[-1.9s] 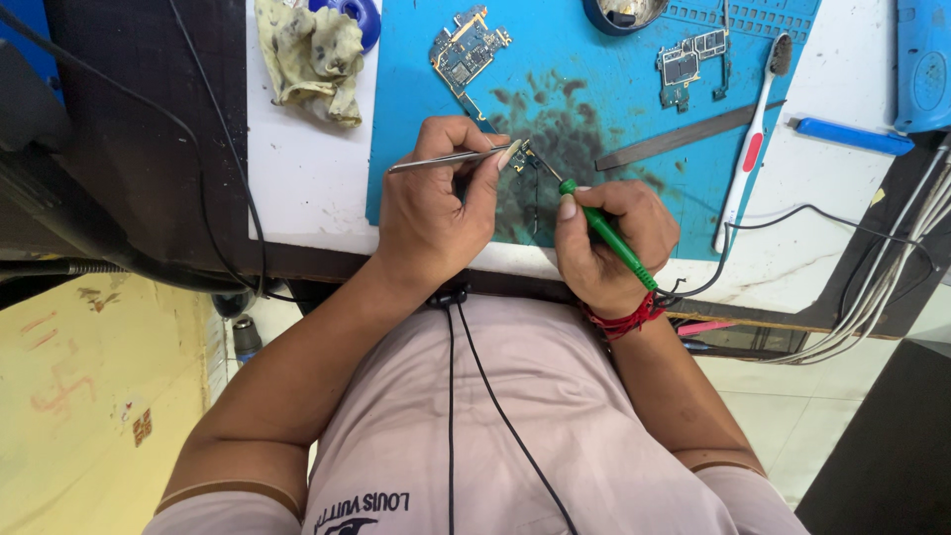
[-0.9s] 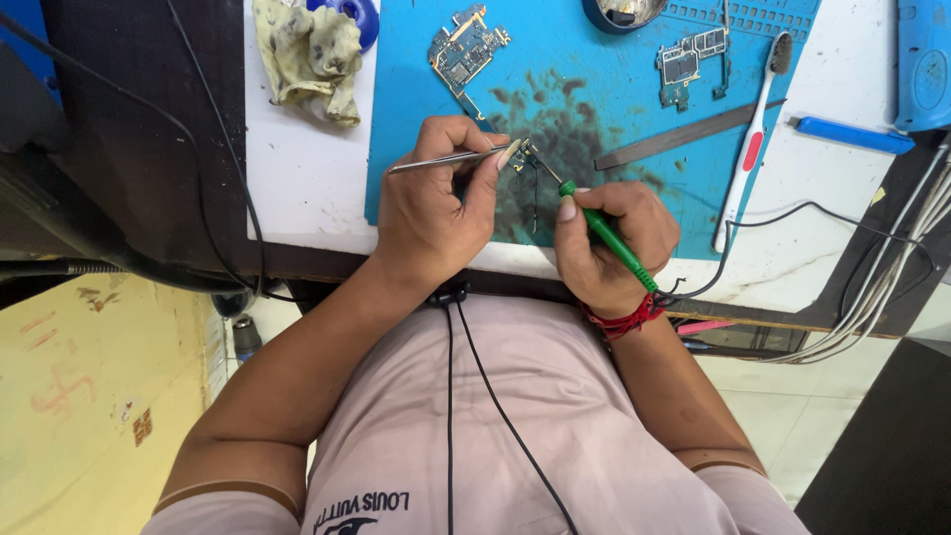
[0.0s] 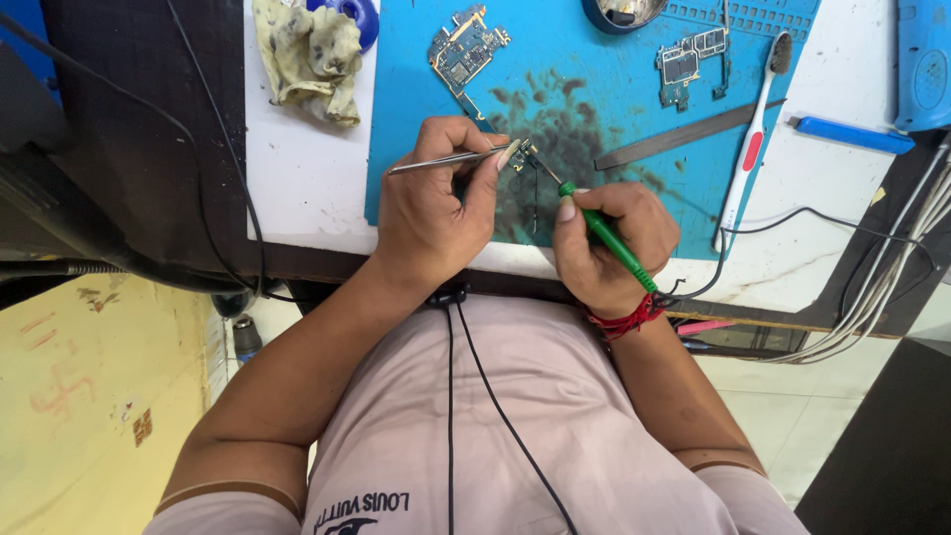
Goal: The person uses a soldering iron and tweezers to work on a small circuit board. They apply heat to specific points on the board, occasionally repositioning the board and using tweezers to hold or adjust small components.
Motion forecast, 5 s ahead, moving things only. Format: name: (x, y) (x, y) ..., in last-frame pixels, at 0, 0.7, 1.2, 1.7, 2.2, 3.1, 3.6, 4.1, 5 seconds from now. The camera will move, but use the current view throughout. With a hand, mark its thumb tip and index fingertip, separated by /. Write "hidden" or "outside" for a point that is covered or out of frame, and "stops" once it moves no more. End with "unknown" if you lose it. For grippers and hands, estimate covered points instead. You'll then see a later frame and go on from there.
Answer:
green soldering iron: (602, 232) (600, 232) (600, 233) (603, 226) (622, 217) (603, 231) stops
right hand: (572, 197)/(586, 201) (570, 199)/(583, 202) (571, 198)/(584, 202) (576, 193)/(589, 195) (596, 180)/(609, 187) (572, 194)/(588, 199) stops

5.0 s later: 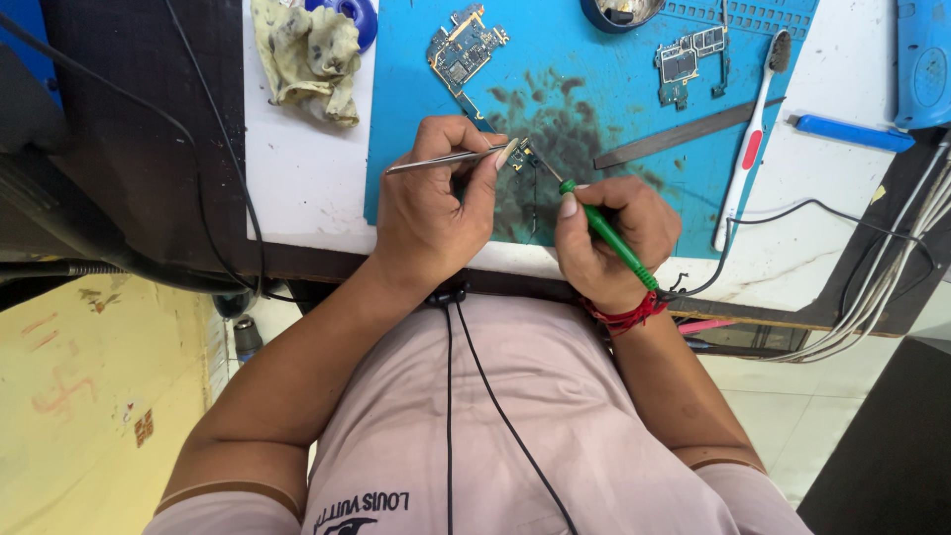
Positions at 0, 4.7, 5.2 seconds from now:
metal tweezers: (447, 159) (474, 153) (470, 157)
left hand: (501, 152)/(476, 141) (518, 156)/(503, 142) (522, 157)/(504, 138)

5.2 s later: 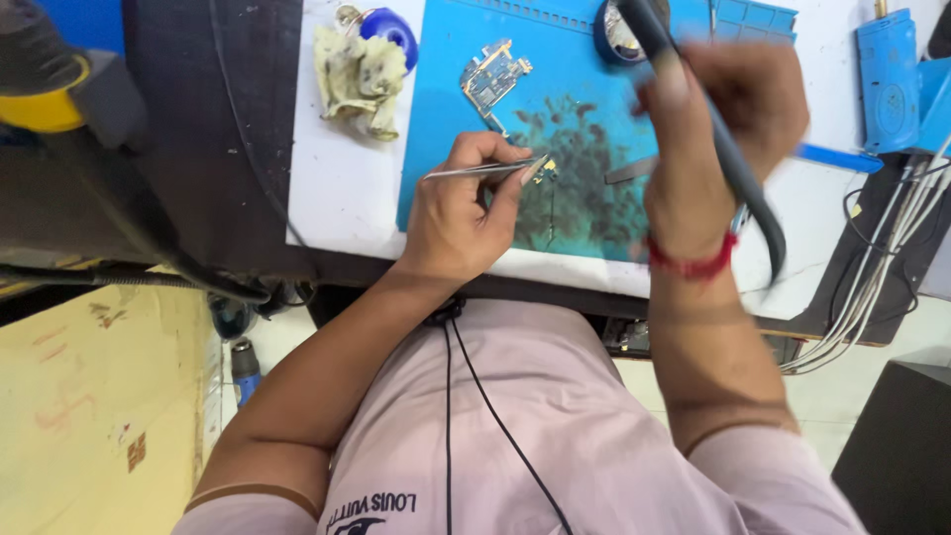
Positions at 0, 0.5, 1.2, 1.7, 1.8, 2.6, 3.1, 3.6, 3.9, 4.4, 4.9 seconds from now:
dark grey soldering iron: (698, 107) (607, 245) (602, 242) stops
right hand: (675, 83)/(692, 79) (584, 229)/(601, 221) stops

